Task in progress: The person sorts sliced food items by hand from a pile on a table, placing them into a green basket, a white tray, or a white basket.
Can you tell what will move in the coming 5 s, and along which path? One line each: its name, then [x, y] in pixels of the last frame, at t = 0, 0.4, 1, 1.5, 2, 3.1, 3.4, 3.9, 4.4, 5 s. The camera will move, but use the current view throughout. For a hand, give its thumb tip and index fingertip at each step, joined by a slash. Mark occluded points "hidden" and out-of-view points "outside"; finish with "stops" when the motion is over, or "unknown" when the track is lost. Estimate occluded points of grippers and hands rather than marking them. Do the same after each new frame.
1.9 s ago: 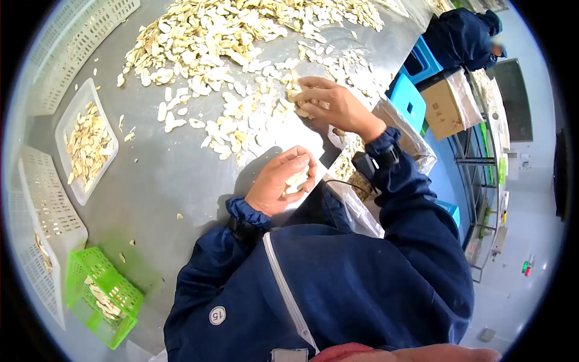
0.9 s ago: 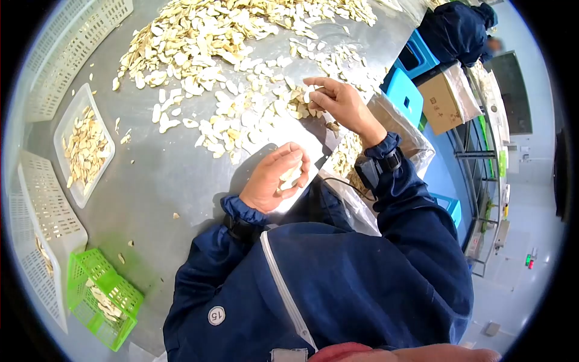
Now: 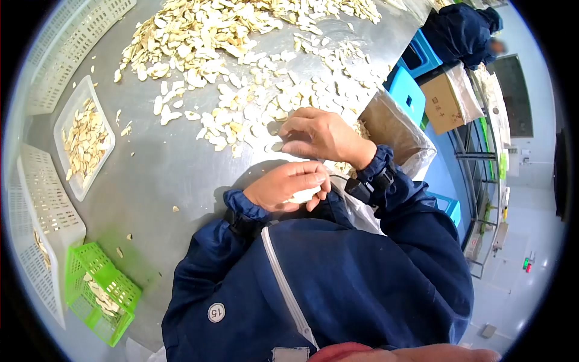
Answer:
handful of pale slices: [304, 194] [304, 192] [294, 168] [293, 168] [292, 171] [288, 182] [266, 176] [214, 163] [238, 157] [217, 171]
left hand: [323, 174]/[325, 188] [321, 171]/[324, 185] [286, 133]/[312, 149] [295, 137]/[312, 144] [301, 148]/[309, 156] [305, 157]/[309, 168] [268, 152]/[276, 159] [204, 142]/[216, 138] [225, 134]/[250, 137] [207, 147]/[219, 155]
right hand: [290, 148]/[287, 133] [285, 136]/[279, 126] [312, 122]/[302, 127] [331, 103]/[332, 99] [308, 96]/[306, 87] [373, 157]/[372, 151] [380, 122]/[376, 115] [303, 100]/[301, 92] [264, 120]/[249, 109] [268, 123]/[257, 115]

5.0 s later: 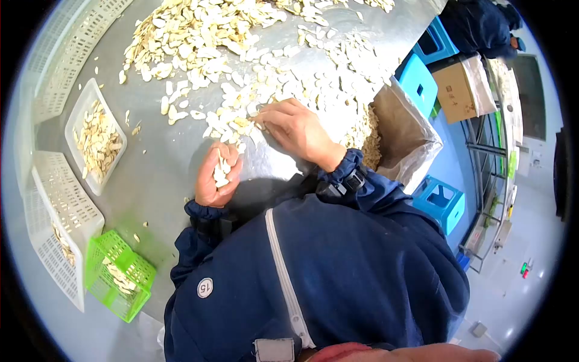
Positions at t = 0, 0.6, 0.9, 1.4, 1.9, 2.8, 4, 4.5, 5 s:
handful of pale slices: [222, 171] [222, 171] [221, 171] [221, 172] [222, 171] [221, 172] [222, 172] [199, 197] [208, 183]
left hand: [212, 149]/[223, 156] [214, 151]/[225, 149] [215, 152]/[224, 151] [215, 152]/[224, 152] [217, 151]/[225, 151] [215, 151]/[224, 152] [215, 151]/[226, 152] [186, 176]/[196, 175] [197, 163]/[207, 162]
right hand: [268, 125]/[258, 118] [257, 144]/[245, 138] [283, 117]/[278, 111] [314, 100]/[310, 88] [334, 93]/[332, 87] [353, 110]/[354, 95] [351, 99]/[356, 82] [349, 95]/[350, 81] [232, 99]/[229, 85]

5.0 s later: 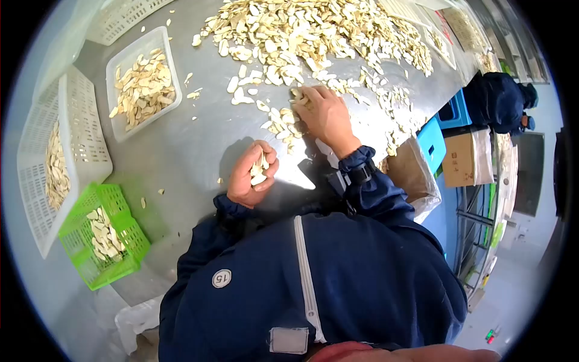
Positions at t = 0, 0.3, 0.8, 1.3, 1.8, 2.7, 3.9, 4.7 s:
right hand: [302, 105]/[304, 92] [321, 104]/[319, 93] [320, 104]/[321, 94] [300, 108]/[303, 104] [258, 121]/[259, 115] [241, 92]/[232, 86] [302, 159]/[292, 137] [311, 103]/[305, 95]

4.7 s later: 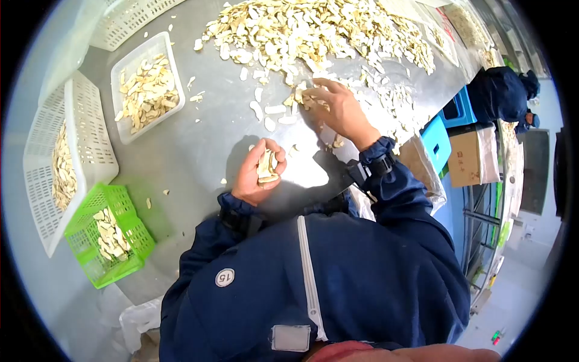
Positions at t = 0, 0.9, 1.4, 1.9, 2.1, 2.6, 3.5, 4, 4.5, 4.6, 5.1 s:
handful of pale slices: [267, 167] [267, 167] [270, 165] [242, 149] [76, 143] hidden hidden hidden hidden hidden hidden
white oval slice: hidden hidden hidden hidden hidden hidden hidden hidden [296, 122] [296, 122] [283, 153]
left hand: [258, 140]/[274, 148] [261, 140]/[273, 151] [257, 139]/[281, 143] [226, 137]/[240, 131] [58, 162]/[57, 134] [233, 148]/[252, 143] [272, 146]/[287, 152] [271, 145]/[286, 152] [273, 144]/[287, 152] [273, 145]/[287, 152] [271, 140]/[293, 145]
right hand: [311, 104]/[305, 96] [294, 123]/[293, 118] [284, 129]/[282, 123] [280, 143]/[275, 133] [281, 147]/[278, 136] [282, 140]/[282, 135] [312, 117]/[304, 107] [287, 124]/[284, 109] [315, 115]/[316, 105] [304, 122]/[305, 110] [303, 140]/[293, 131]

